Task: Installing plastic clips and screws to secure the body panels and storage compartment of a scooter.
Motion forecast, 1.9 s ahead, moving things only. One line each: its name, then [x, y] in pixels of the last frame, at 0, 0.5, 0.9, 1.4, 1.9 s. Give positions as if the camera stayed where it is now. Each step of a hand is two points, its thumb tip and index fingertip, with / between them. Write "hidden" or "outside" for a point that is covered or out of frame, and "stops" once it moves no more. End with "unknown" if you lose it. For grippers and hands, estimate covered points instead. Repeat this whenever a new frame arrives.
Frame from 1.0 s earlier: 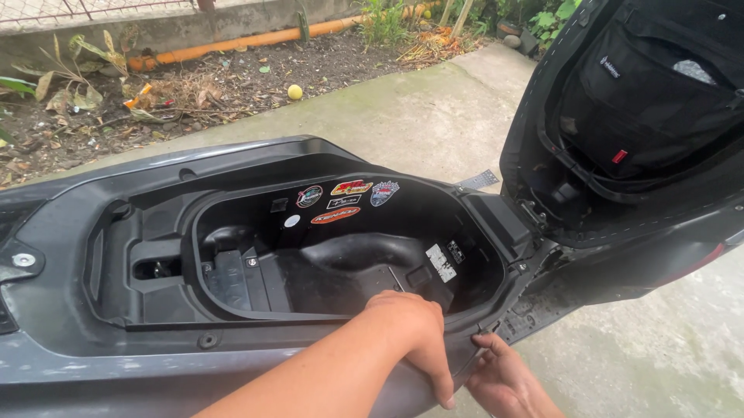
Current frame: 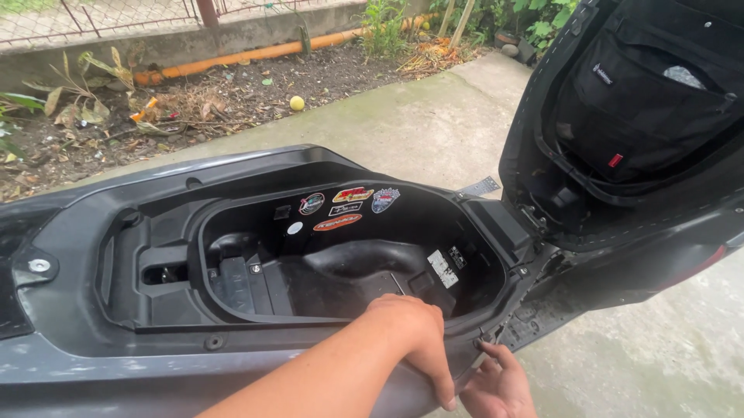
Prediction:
right hand: [483, 343]/[465, 341] [489, 353]/[484, 344] [481, 346]/[479, 345] [487, 345]/[483, 345] [486, 341]/[488, 341]

